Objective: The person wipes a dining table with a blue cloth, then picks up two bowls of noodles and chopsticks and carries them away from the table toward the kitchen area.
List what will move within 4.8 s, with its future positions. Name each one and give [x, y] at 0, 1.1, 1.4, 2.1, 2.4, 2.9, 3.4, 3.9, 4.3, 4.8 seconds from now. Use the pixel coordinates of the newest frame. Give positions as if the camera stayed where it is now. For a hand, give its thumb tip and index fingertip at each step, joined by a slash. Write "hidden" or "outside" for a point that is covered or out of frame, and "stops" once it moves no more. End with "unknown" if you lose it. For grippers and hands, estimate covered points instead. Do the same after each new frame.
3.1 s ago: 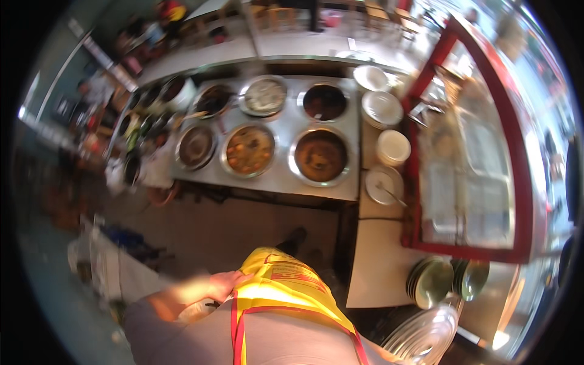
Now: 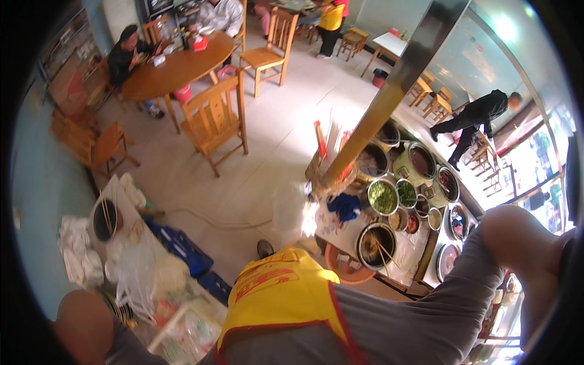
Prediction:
blue cloth: [345, 206] [345, 206] [345, 206] [345, 206] [346, 204] [354, 215] [334, 216] [291, 209] [277, 191] [272, 160]
left hand: outside [196, 167]/[190, 171] [214, 187]/[210, 186] [203, 187]/[201, 186] [197, 201]/[195, 201] [237, 203]/[236, 200] [301, 240]/[317, 229] [269, 205]/[282, 194] [269, 183]/[287, 169] [266, 137]/[275, 123]
right hand: [478, 329]/[486, 335] [273, 244]/[274, 247] [270, 254]/[272, 254] [340, 218]/[345, 221] [342, 212]/[349, 216] [359, 232]/[360, 230] [328, 226]/[334, 211] [301, 224]/[314, 222] [282, 181]/[272, 177] [261, 189]/[253, 182]

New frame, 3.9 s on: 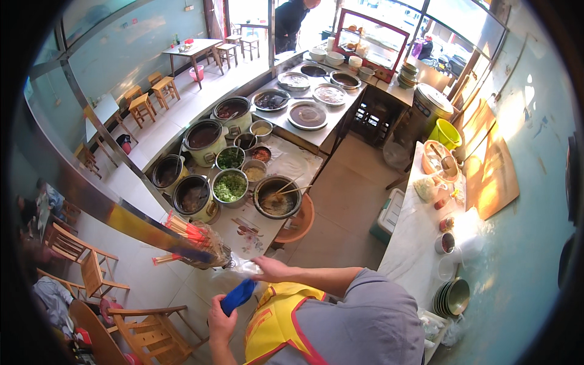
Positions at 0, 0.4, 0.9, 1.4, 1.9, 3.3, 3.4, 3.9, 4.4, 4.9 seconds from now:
blue cloth: [237, 297] [221, 310] [192, 311] [172, 295] [139, 299] [149, 239] [146, 238] [142, 230] stops
left hand: [235, 310]/[223, 297] [214, 313]/[199, 296] [171, 311]/[157, 300] [184, 305]/[174, 294] [158, 322]/[153, 313] [114, 250]/[115, 257] [112, 248]/[114, 254] [109, 241]/[110, 247] [108, 240]/[109, 246] [109, 236]/[113, 237]
right hand: [252, 278]/[250, 263] [211, 298]/[208, 303] [220, 317]/[214, 321] [183, 279]/[178, 292] [149, 296]/[153, 297] [167, 240]/[169, 243] [163, 239]/[166, 242] [157, 231]/[159, 235] stops

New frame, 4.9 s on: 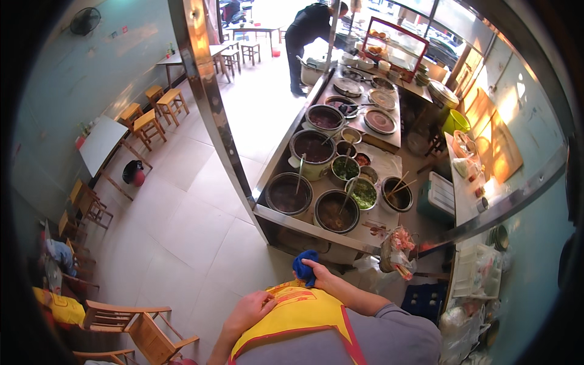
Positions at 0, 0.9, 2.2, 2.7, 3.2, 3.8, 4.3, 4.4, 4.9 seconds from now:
blue cloth: [306, 267] [246, 251] [230, 131] [238, 122] [252, 74] [263, 66] [271, 43] [269, 40] [271, 29]
left hand: [276, 301]/[271, 300] [209, 296]/[209, 299] [163, 183]/[164, 184] [181, 105]/[181, 106] [211, 77]/[211, 82] [229, 53]/[229, 56] [239, 47]/[239, 49] [240, 48]/[240, 50] [244, 37]/[244, 38]
right hand: [302, 260]/[297, 265] [239, 247]/[241, 253] [225, 130]/[229, 134] [233, 120]/[240, 125] [249, 73]/[253, 74] [261, 65]/[264, 67] [269, 42]/[271, 43] [268, 39]/[270, 40] [270, 29]/[272, 28]

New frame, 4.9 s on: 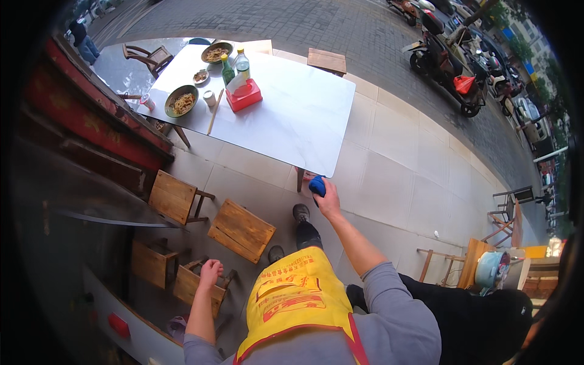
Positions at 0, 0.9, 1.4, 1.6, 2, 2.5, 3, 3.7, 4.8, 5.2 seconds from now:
blue cloth: [318, 186] [310, 138] [283, 80] [276, 106] [337, 83] [323, 111] [316, 104] [309, 114] [278, 115] [278, 115]
pair of brown chopsticks: [215, 111] [215, 111] [215, 111] [215, 111] [213, 116] [211, 119] [205, 122] [200, 130] [135, 100] [149, 88]
left hand: [219, 263]/[220, 263] [236, 191]/[237, 191] [213, 144]/[208, 136] [213, 141]/[206, 133] [208, 141]/[205, 138] [202, 144]/[200, 143] [195, 150]/[196, 151] [191, 158]/[188, 164] [148, 114]/[139, 114] [154, 108]/[144, 103]
right hand: [314, 194]/[322, 179] [318, 144]/[312, 129] [289, 85]/[283, 77] [283, 108]/[274, 103] [331, 87]/[336, 80] [324, 115]/[324, 108] [318, 109]/[316, 102] [307, 120]/[308, 111] [209, 81]/[211, 77] [218, 90]/[222, 90]

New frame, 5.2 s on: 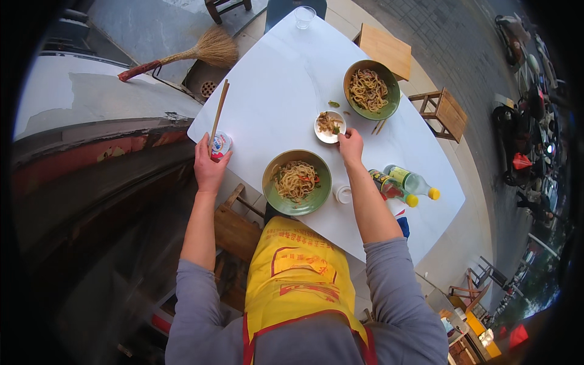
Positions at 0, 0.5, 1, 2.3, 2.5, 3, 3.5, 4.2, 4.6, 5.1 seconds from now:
pair of brown chopsticks: [219, 113] [223, 114] [366, 243] [374, 279] [373, 280] [333, 53] [352, 61] [232, 81] [210, 126] [251, 177]
small printed yogurt cup: [219, 146] [241, 147] [359, 258] hidden hidden hidden hidden hidden hidden hidden
small white dish: [329, 127] [329, 127] [329, 127] [329, 127] [329, 127] [329, 127] [324, 127] [333, 161] [318, 179] [321, 179]
green bowl of noodles: [371, 89] [371, 89] [371, 89] [371, 89] [371, 89] [371, 89] [372, 90] [275, 97] [249, 132] [250, 133]
left hand: [229, 153]/[206, 134] [245, 163]/[227, 134] [341, 265]/[360, 238] [360, 280]/[356, 277] [353, 281]/[346, 280] [326, 85]/[322, 89] [346, 88]/[346, 90] [248, 114]/[250, 113] [232, 152]/[233, 151] [244, 210]/[244, 216]
right hand: [339, 134]/[343, 132] [332, 140]/[338, 133] [349, 267]/[373, 240] [400, 273]/[405, 272] [399, 275]/[401, 271] [349, 220]/[347, 214] [332, 140]/[334, 138] [347, 165]/[351, 161] [329, 186]/[334, 181] [332, 182]/[339, 181]

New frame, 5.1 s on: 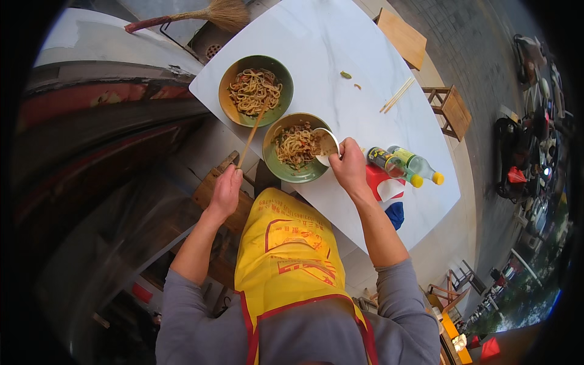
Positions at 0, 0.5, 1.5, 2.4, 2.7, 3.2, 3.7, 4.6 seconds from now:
pair of brown chopsticks: [252, 135] [252, 164] [230, 145] [226, 132] [226, 129] [216, 130] [211, 141] [208, 131]
small white dish: [326, 146] [330, 155] [298, 141] [292, 139] stops
pair of pale chopsticks: [397, 95] [397, 95] [397, 95] [380, 93] [372, 82] [289, 81] stops
clear plastic cup: outside outside outside outside outside outside outside [269, 97]
left hand: [240, 171]/[238, 178] [236, 199]/[229, 205] [228, 182]/[232, 190] [225, 169]/[230, 177] [227, 166]/[232, 173] [221, 166]/[227, 173] [218, 172]/[222, 179] [223, 161]/[226, 174]
right hand: [335, 152]/[343, 152] [338, 163]/[345, 163] [313, 143]/[318, 139] [380, 94]/[386, 93] [369, 82]/[375, 79] [301, 68]/[295, 77] [336, 25]/[339, 12] [290, 127]/[283, 109]

